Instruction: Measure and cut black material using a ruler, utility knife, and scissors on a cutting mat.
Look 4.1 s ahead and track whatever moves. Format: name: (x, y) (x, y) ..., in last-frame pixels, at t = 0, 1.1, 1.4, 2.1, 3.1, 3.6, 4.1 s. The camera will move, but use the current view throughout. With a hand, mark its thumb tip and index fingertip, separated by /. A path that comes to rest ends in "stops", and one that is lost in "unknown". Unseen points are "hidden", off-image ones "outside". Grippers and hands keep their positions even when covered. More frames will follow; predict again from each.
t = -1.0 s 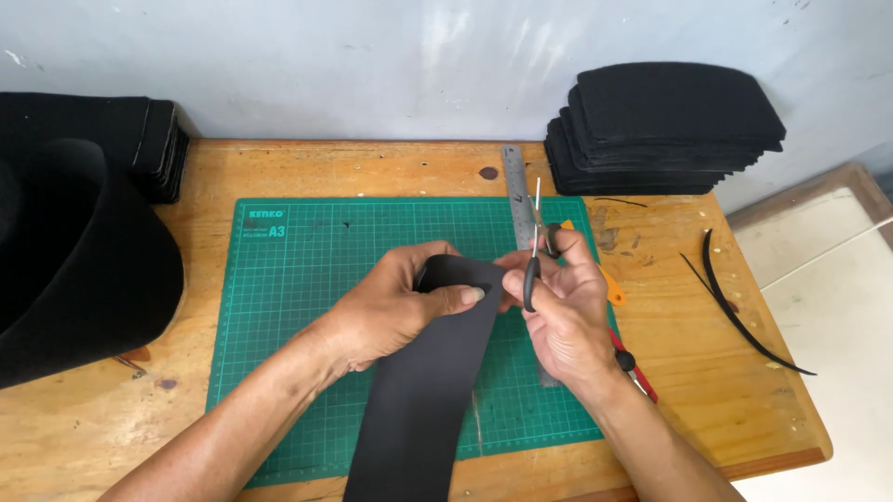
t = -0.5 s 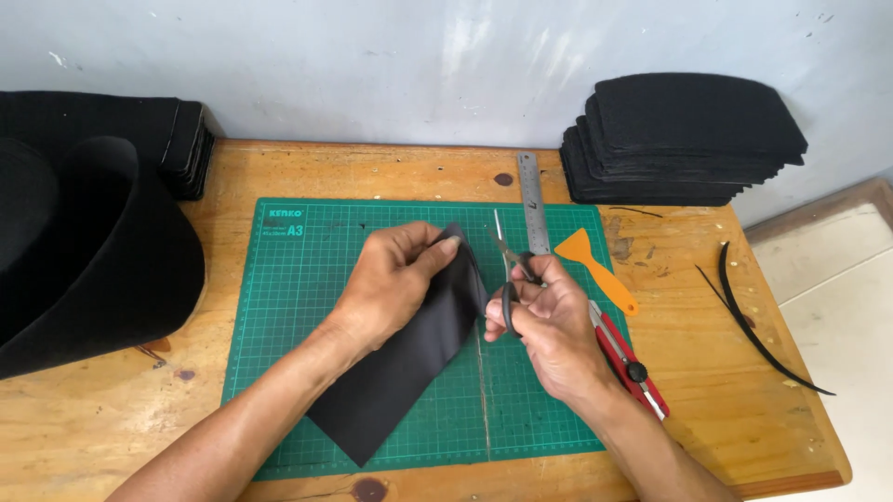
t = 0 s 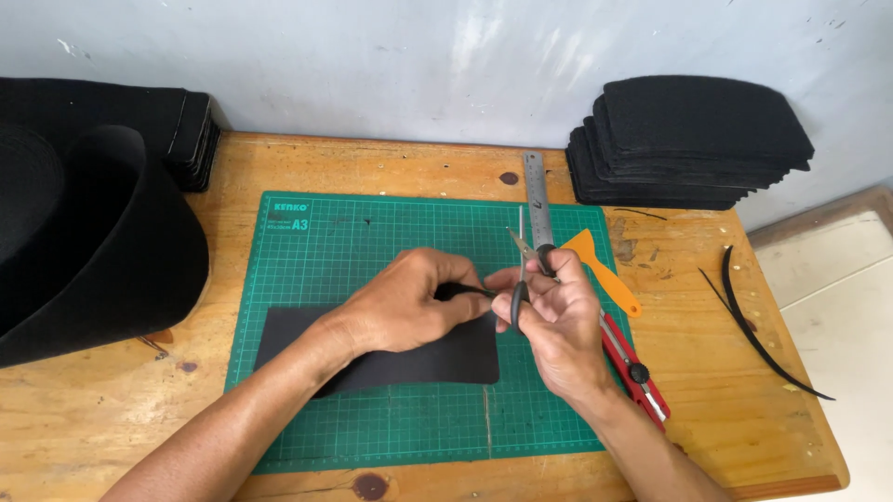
black rectangular sheet of material: (405, 360) (418, 359) (401, 326) (429, 353) (429, 283) stops
black-handled scissors: (525, 265) (549, 259) (556, 257) (548, 265) (509, 281) (494, 289) (496, 292)
left hand: (480, 299)/(481, 309) (489, 293)/(496, 290) (517, 331)/(465, 263) (491, 303)/(492, 294) (457, 246)/(471, 245) (460, 233)/(466, 242) (464, 237)/(468, 248)
right hand: (496, 300)/(526, 268) (513, 288)/(544, 269) (527, 281)/(558, 264) (515, 286)/(551, 268) (498, 309)/(500, 317) (489, 314)/(493, 328) (490, 312)/(490, 329)

